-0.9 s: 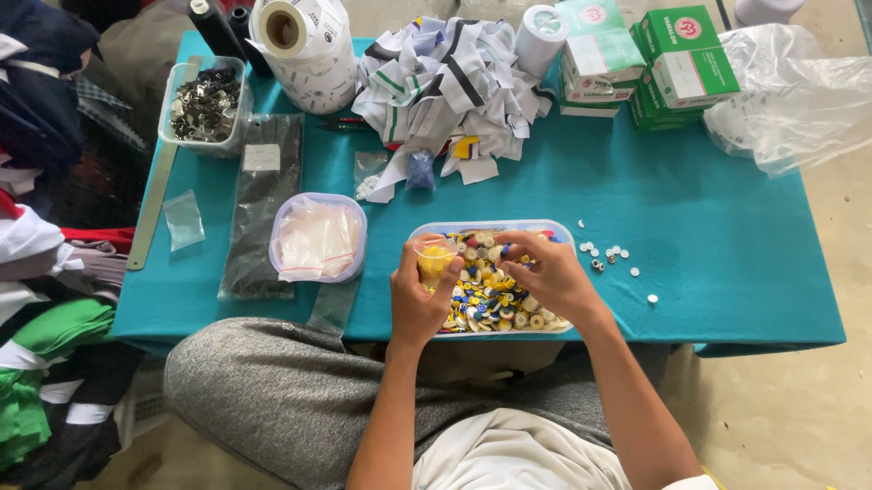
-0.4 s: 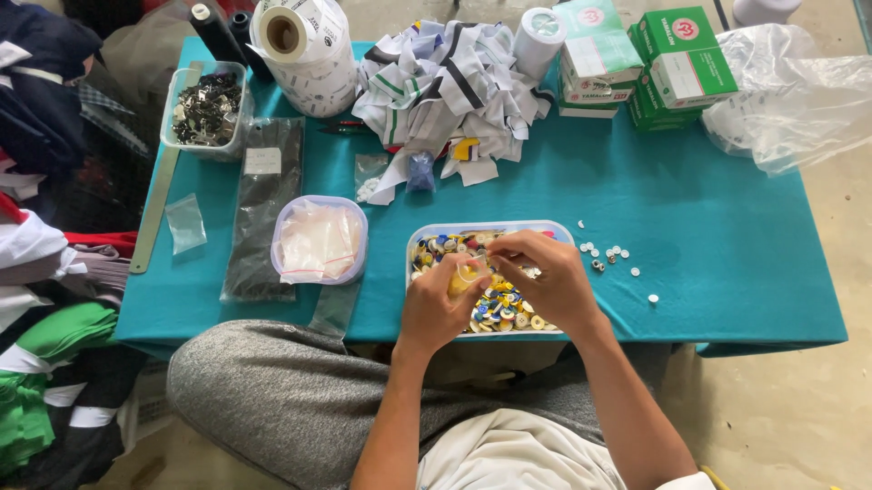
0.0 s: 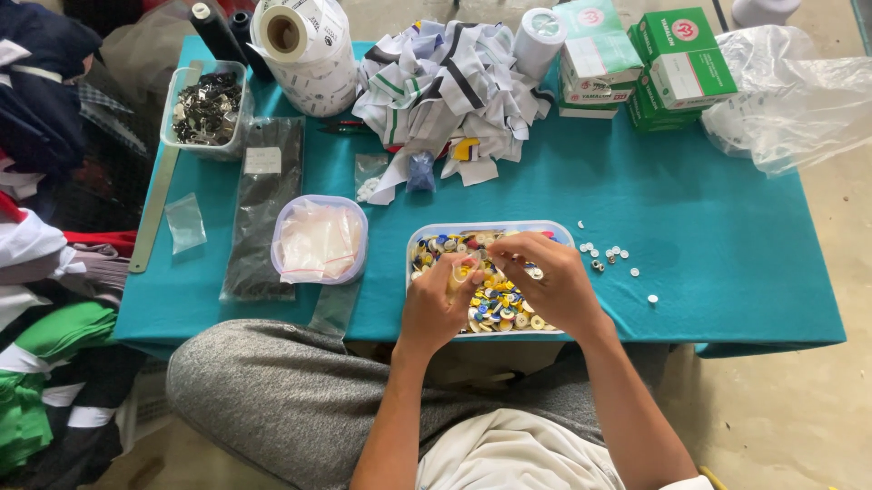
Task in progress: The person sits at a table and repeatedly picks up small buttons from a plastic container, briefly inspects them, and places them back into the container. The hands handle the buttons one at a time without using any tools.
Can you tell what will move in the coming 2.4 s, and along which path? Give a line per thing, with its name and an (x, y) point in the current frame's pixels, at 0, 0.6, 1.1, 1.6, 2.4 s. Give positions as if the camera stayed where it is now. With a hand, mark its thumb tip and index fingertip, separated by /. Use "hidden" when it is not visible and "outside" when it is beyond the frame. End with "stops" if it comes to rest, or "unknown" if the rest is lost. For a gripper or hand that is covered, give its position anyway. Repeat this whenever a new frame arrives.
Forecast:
left hand: (482, 272)/(474, 266) (477, 264)/(460, 254) (483, 277)/(471, 264) stops
right hand: (500, 262)/(484, 250) (489, 273)/(470, 262) (507, 268)/(493, 262) (513, 261)/(500, 241) (511, 263)/(502, 235)

